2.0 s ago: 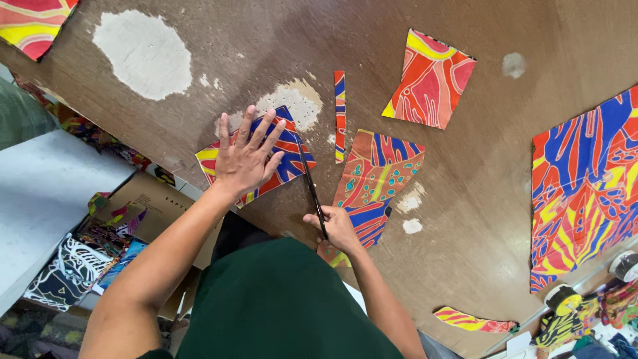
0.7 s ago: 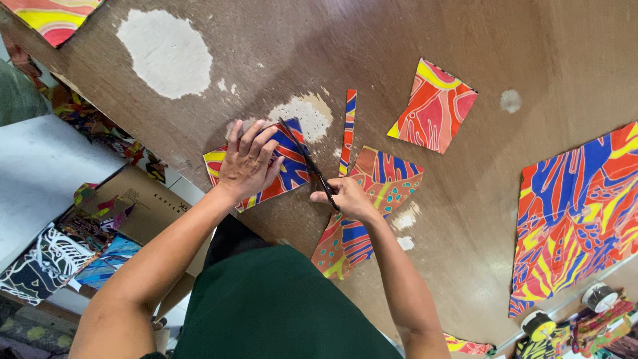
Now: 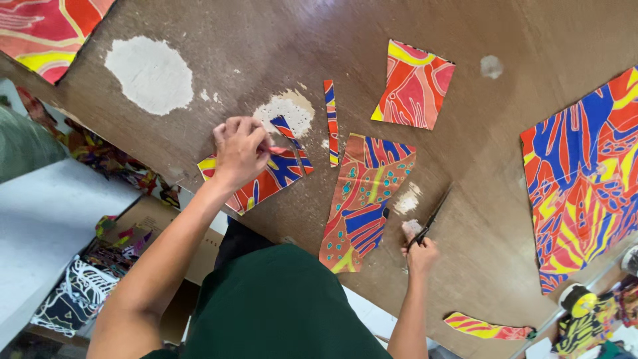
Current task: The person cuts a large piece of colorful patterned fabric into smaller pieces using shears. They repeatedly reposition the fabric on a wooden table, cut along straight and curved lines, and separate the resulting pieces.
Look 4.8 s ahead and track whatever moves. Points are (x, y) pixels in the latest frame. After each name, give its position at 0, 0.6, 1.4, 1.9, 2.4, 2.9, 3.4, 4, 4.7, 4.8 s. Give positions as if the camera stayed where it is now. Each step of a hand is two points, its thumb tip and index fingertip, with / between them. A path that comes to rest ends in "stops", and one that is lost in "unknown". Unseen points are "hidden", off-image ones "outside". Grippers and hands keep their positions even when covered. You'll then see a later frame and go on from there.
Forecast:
small red, blue and yellow fabric piece with green backing: (257, 177) (265, 225) (290, 294) (299, 263) (302, 217) (284, 232) (260, 236) (377, 225) (360, 189) (358, 187)
brown and yellow fabric scrap with blue tip: hidden hidden (254, 276) (268, 234) (278, 204) hidden hidden (317, 251) stops
left hand: (266, 152)/(265, 145) (258, 239)/(255, 233) (260, 313)/(246, 314) (267, 266)/(289, 262) (253, 241)/(263, 237) (263, 235)/(270, 228) (259, 260)/(273, 212) (342, 213)/(343, 212) (339, 210)/(336, 205) (336, 206)/(334, 203)
right hand: (410, 230)/(412, 240) (388, 235)/(406, 228) (292, 300)/(300, 284) (295, 259)/(306, 241) (315, 231)/(305, 221) (294, 243)/(293, 234) (272, 246)/(272, 230) (399, 259)/(404, 237) (389, 182)/(390, 181) (390, 182)/(389, 183)

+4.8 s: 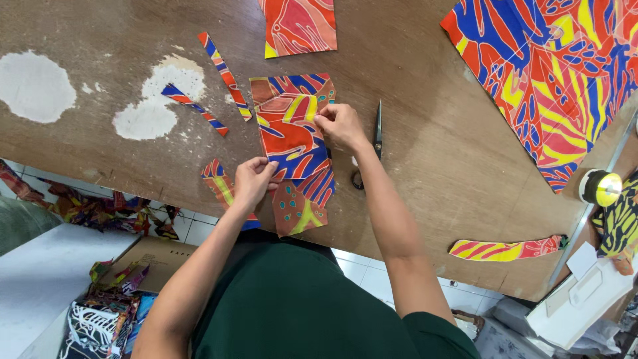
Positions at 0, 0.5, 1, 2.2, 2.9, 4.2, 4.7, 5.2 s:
small red, blue and yellow fabric piece with green backing: (291, 138) (289, 136) (294, 135) (291, 120) (293, 122) (292, 122) stops
left hand: (275, 162)/(276, 163) (270, 160)/(270, 164) (270, 156)/(273, 162) (269, 147)/(270, 151) (270, 151)/(266, 152) (298, 162)/(294, 156) (313, 160)/(313, 156) (308, 159)/(310, 154)
right hand: (317, 119)/(320, 121) (315, 121)/(320, 120) (321, 116)/(323, 118) (317, 104)/(322, 107) (317, 106)/(322, 109) (337, 147)/(343, 146) (327, 178)/(336, 172) (331, 176)/(345, 164)

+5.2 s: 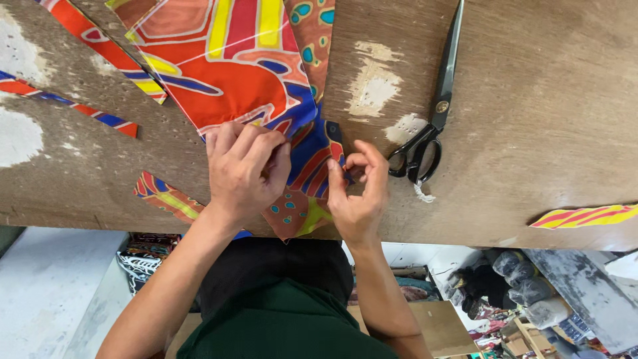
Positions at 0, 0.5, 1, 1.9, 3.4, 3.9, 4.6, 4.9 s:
small red, blue and yellow fabric piece with green backing: (229, 70) (234, 76) (238, 75) (234, 84) (285, 165) (286, 165) (289, 167) (293, 165)
left hand: (284, 144)/(283, 140) (290, 150)/(289, 143) (288, 148)/(288, 143) (217, 179)/(237, 206) (242, 138)/(231, 125) (239, 136)/(233, 121) (244, 134)/(235, 120) (243, 128)/(236, 120)
right hand: (333, 162)/(357, 142) (336, 163)/(359, 139) (339, 203)/(337, 192) (278, 157)/(275, 153) (306, 212)/(303, 223) (309, 213)/(308, 222) (304, 214)/(302, 223) (308, 208)/(307, 216)

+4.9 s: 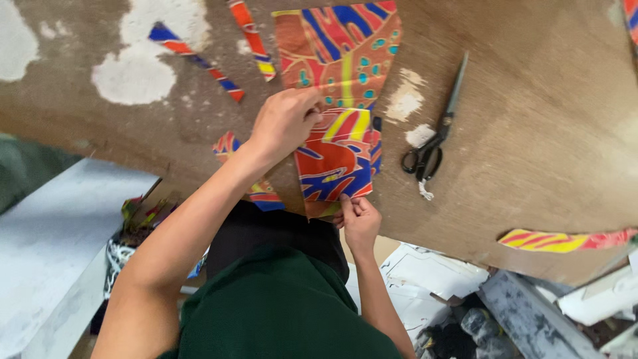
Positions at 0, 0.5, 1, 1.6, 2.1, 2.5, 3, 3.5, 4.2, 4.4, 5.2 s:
small red, blue and yellow fabric piece with green backing: (334, 157) (334, 162) (340, 154) (338, 162) (343, 151) (342, 149) (345, 151) (344, 137) (358, 138) (394, 153) (539, 150)
long brown fabric panel with teal spots: (337, 85) (337, 85) (337, 85) (337, 85) (337, 85) (337, 85) (337, 85) (337, 85) (337, 85) (337, 85) (359, 107)
left hand: (317, 113)/(315, 105) (313, 121)/(316, 119) (313, 120)/(323, 103) (308, 119)/(317, 120) (319, 119)/(324, 105) (320, 120)/(325, 107) (325, 118)/(323, 113) (320, 96)/(316, 91) (327, 106)/(325, 99) (355, 125)/(354, 117) (340, 42)/(335, 27)
right hand: (342, 194)/(339, 202) (344, 194)/(348, 195) (342, 194)/(357, 183) (358, 178)/(375, 165) (361, 183)/(380, 171) (354, 195)/(375, 186) (354, 190)/(355, 199) (352, 178)/(351, 188) (375, 185)/(374, 185) (423, 191)/(426, 190) (432, 183)/(454, 179)

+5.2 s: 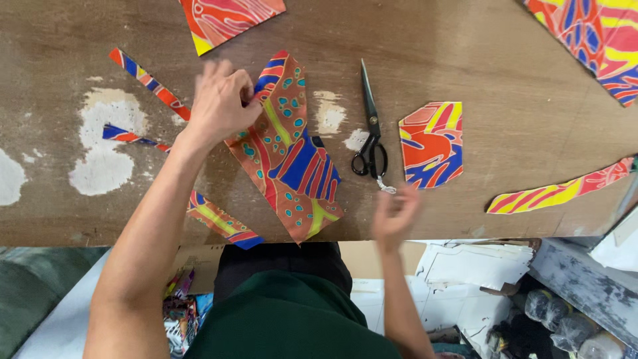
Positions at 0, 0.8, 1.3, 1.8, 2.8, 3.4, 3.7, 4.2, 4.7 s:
small red, blue and yellow fabric piece with green backing: (432, 145) (432, 145) (432, 145) (448, 140) (463, 174) (322, 160) (298, 167) (302, 173) (304, 175)
long brown fabric panel with teal spots: (285, 150) (230, 92) (297, 118) (324, 116) (302, 128) stops
left hand: (255, 102)/(245, 92) (119, 95)/(118, 93) (280, 199)/(283, 186) (324, 198)/(330, 177) (352, 247)/(355, 239) (263, 189)/(306, 191) (281, 186)/(285, 187) (275, 194)/(273, 193) (274, 194)/(270, 193)
right hand: (383, 195)/(403, 185) (370, 32)/(360, 13) (337, 64)/(326, 56) (466, 135)/(485, 117) (461, 146)/(464, 143) (326, 195)/(332, 178) (325, 192)/(319, 190) (329, 194)/(328, 198) (330, 194)/(330, 198)

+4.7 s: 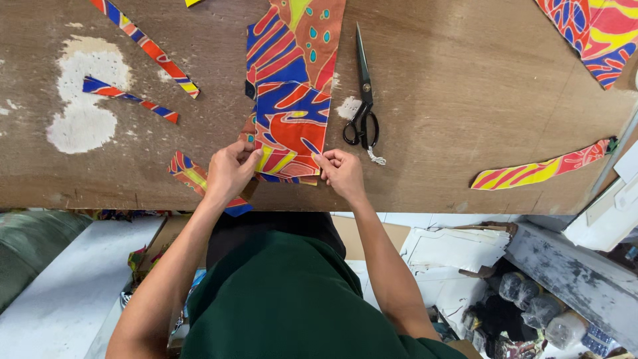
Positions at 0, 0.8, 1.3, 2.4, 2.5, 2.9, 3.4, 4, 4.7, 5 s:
small red, blue and yellow fabric piece with green backing: (291, 131) (293, 134) (291, 132) (285, 133) (285, 133) (290, 133) (291, 132) (301, 141) (291, 139) (288, 132)
left hand: (259, 152)/(255, 152) (258, 153)/(252, 151) (264, 156)/(261, 153) (258, 155)/(254, 152) (259, 154)/(254, 152) (260, 155)/(256, 151) (261, 156)/(257, 152) (288, 188)/(291, 173) (264, 142)/(263, 138) (261, 137)/(259, 135)
right hand: (317, 156)/(317, 161) (317, 159)/(319, 163) (315, 158)/(317, 163) (315, 159)/(319, 164) (315, 159)/(319, 164) (317, 159)/(320, 163) (317, 159)/(320, 163) (307, 167)/(293, 154) (318, 142)/(322, 149) (323, 135)/(327, 148)

